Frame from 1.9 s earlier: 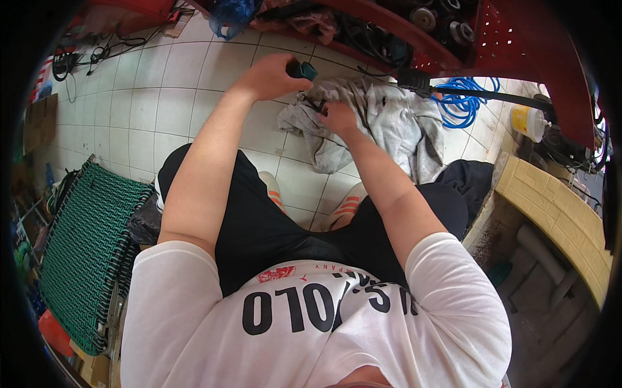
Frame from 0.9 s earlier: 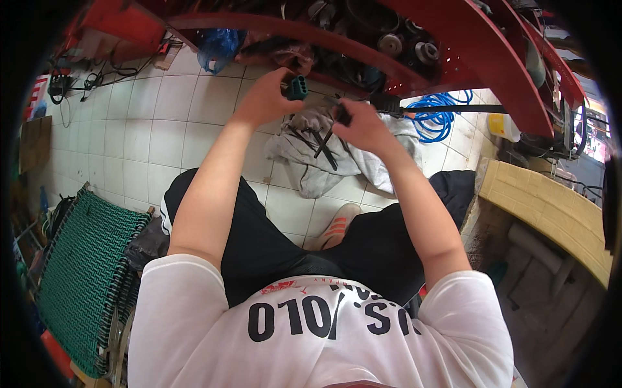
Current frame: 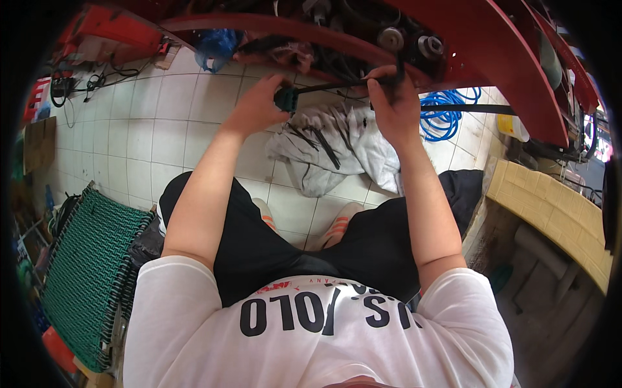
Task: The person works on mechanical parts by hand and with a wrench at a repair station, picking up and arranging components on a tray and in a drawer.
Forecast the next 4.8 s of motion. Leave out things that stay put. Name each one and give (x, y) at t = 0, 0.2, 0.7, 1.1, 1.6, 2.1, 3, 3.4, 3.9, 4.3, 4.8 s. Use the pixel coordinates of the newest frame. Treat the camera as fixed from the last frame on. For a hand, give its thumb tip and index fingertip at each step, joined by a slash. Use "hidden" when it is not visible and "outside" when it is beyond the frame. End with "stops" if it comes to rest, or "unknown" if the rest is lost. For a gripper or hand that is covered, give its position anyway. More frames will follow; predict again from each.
green hex key holder: (286, 99) (289, 98) (295, 97) (312, 109) (310, 114) (312, 116) (295, 87) (283, 89) (284, 83) (290, 91) (297, 97)
largest black hex key: (345, 85) (337, 85) (320, 89) (328, 102) (323, 104) (325, 105) (293, 120) (280, 125) (278, 120) (294, 79) (288, 129)
long black hex key: (328, 148) (328, 148) (328, 148) (328, 148) (328, 148) (328, 148) (328, 148) (308, 132) (328, 115) (361, 96) (361, 84)
left hand: (285, 111)/(287, 85) (289, 111)/(290, 85) (297, 110)/(297, 84) (313, 125)/(317, 93) (311, 133)/(316, 100) (313, 133)/(316, 103) (304, 101)/(303, 64) (293, 100)/(293, 64) (298, 95)/(297, 59) (299, 103)/(300, 65) (296, 115)/(300, 84)
right hand: (369, 83)/(372, 75) (358, 88)/(364, 80) (337, 93)/(346, 91) (326, 104)/(334, 99) (338, 107)/(330, 90) (338, 105)/(335, 96) (324, 149)/(328, 143) (317, 137)/(319, 136) (336, 127)/(338, 123) (370, 95)/(370, 73) (371, 87)/(375, 65)

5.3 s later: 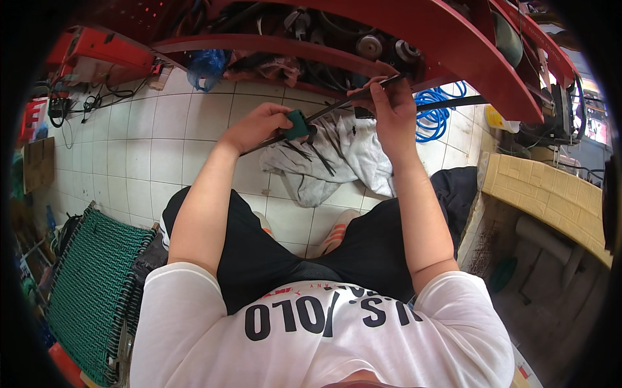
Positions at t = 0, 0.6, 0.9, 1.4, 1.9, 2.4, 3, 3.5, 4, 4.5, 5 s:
green hex key holder: (295, 124) (296, 123) (300, 122) (300, 114) (292, 108) (287, 108) (275, 98) (275, 108) (283, 105) (288, 109) (303, 118)
long black hex key: (350, 99) (337, 108) (322, 117) (318, 119) (308, 109) hidden hidden hidden hidden hidden hidden
medium-large black hex key: (323, 160) (323, 160) (323, 160) (323, 160) (323, 160) (323, 159) (316, 153) (327, 94) (321, 95) (317, 102) (314, 120)
left hand: (289, 121)/(297, 117) (295, 122)/(306, 123) (300, 124)/(311, 126) (304, 119)/(314, 114) (294, 114)/(299, 107) (289, 113)/(284, 108) (281, 101)/(279, 84) (280, 113)/(283, 96) (286, 109)/(288, 96) (291, 114)/(295, 100) (305, 126)/(307, 109)
right hand: (375, 85)/(376, 68) (345, 102)/(346, 93) (331, 115)/(332, 97) (330, 125)/(318, 105) (319, 118)/(312, 100) (312, 147)/(319, 142) (315, 142)/(318, 132) (357, 92)/(359, 86) (345, 95)/(347, 89) (336, 103)/(336, 96) (304, 133)/(305, 99)

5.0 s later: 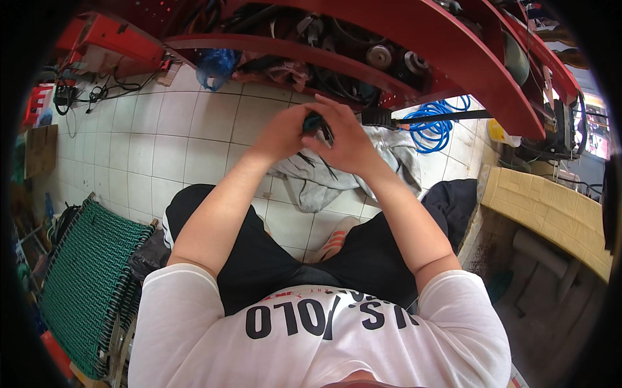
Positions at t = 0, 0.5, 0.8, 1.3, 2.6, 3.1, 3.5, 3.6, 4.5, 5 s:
green hex key holder: (311, 123) (311, 120) (305, 111) (309, 114) (278, 121) (278, 118) (282, 106) (286, 110) (304, 114) (299, 110)
medium-large black hex key: (323, 126) (320, 121) (320, 112) (319, 114) hidden hidden hidden hidden hidden hidden
medium black hex key: hidden hidden hidden hidden (301, 157) (318, 160) (343, 99) (338, 99) (329, 107) (320, 103)
left hand: (313, 131)/(315, 115) (311, 126)/(315, 109) (307, 115)/(308, 100) (308, 120)/(310, 104) (283, 126)/(277, 118) (285, 122)/(280, 115) (288, 111)/(284, 101) (292, 114)/(290, 102) (307, 121)/(310, 105) (302, 117)/(305, 101)
right hand: (312, 138)/(315, 105) (305, 142)/(319, 99) (324, 123)/(332, 113) (320, 126)/(325, 116) (317, 172)/(321, 164) (317, 149)/(320, 144) (354, 98)/(354, 91) (347, 100)/(348, 93) (320, 116)/(321, 104) (328, 108)/(330, 100)

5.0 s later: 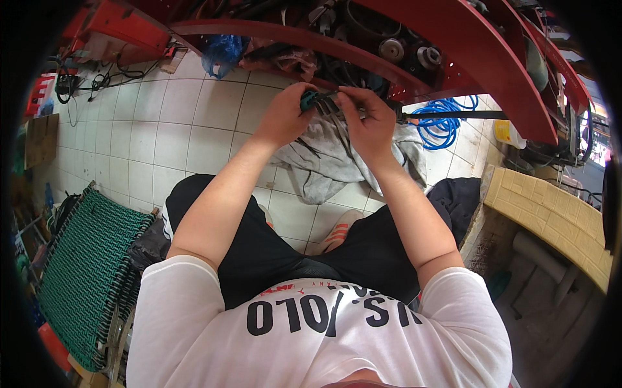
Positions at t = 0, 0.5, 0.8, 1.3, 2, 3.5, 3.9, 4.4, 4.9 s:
green hex key holder: (308, 99) (307, 100) (274, 85) (276, 90) (274, 90) (282, 94) (299, 90) (313, 108) (316, 109)
medium black hex key: (330, 93) (318, 99) hidden hidden hidden hidden hidden hidden hidden
thin black hex key: (308, 147) (308, 147) (308, 147) (300, 141) (323, 150) (318, 139) (374, 93) (350, 84) (345, 91)
left hand: (310, 106)/(314, 90) (310, 108)/(313, 91) (288, 89)/(282, 77) (286, 91)/(281, 85) (286, 90)/(281, 83) (291, 97)/(289, 87) (304, 99)/(304, 78) (320, 122)/(321, 92) (325, 124)/(327, 96)
right hand: (339, 99)/(341, 91) (310, 120)/(314, 106) (307, 126)/(310, 115) (300, 148)/(305, 140) (317, 146)/(319, 142) (318, 143)/(324, 141) (364, 101)/(371, 96) (350, 89)/(360, 81) (347, 93)/(354, 86)

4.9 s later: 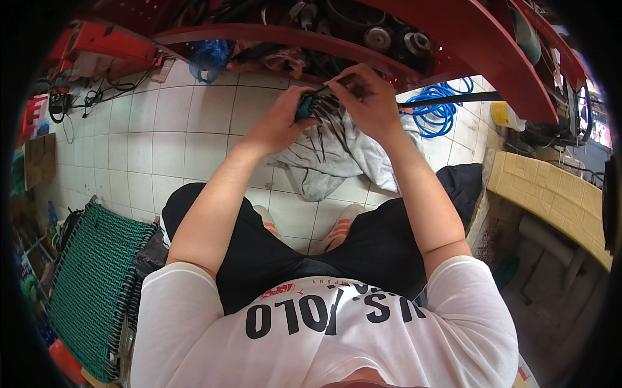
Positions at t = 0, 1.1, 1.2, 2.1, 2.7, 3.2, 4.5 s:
green hex key holder: (304, 106) (305, 102) (301, 99) (273, 87) (268, 88) (274, 92) (312, 128)
thin black hex key: (330, 84) (313, 88) (313, 88) hidden hidden hidden hidden
small black hex key: hidden hidden hidden (321, 140) (325, 149) (334, 92) (330, 104)
left hand: (314, 120)/(314, 91) (314, 118)/(313, 93) (311, 112)/(308, 88) (284, 90)/(271, 76) (281, 92)/(268, 78) (285, 99)/(273, 79) (320, 147)/(325, 117)
right hand: (333, 86)/(340, 79) (322, 99)/(317, 85) (327, 95)/(323, 83) (321, 151)/(329, 148) (323, 156)/(326, 155) (321, 104)/(323, 95) (319, 106)/(321, 94)

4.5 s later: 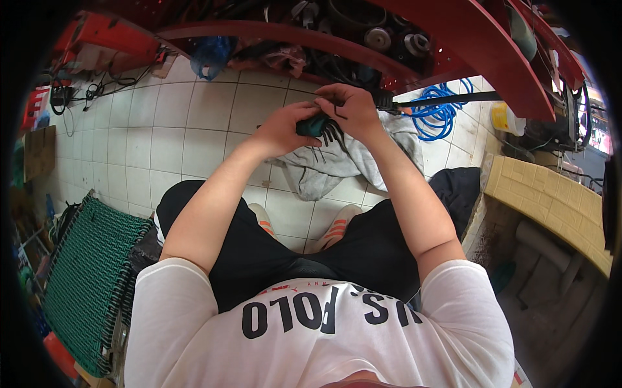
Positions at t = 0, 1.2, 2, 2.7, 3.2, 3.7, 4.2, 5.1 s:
green hex key holder: (310, 126) (307, 114) (301, 110) (323, 111) (322, 122) (279, 163) (244, 181) (291, 181)
small black hex key: (328, 103) (340, 97) (336, 92) (334, 100) (320, 104) (270, 144) hidden hidden
left hand: (318, 145)/(323, 115) (320, 132)/(323, 104) (316, 125)/(312, 97) (326, 126)/(325, 96) (320, 140)/(315, 117) (288, 178)/(276, 153) (257, 186)/(244, 168) (290, 190)/(287, 171)
right hand: (317, 104)/(320, 93) (327, 91)/(328, 89) (344, 86)/(345, 85) (334, 100)/(333, 100) (322, 108)/(326, 104) (274, 151)/(278, 144) (304, 136)/(315, 134) (322, 146)/(328, 138)

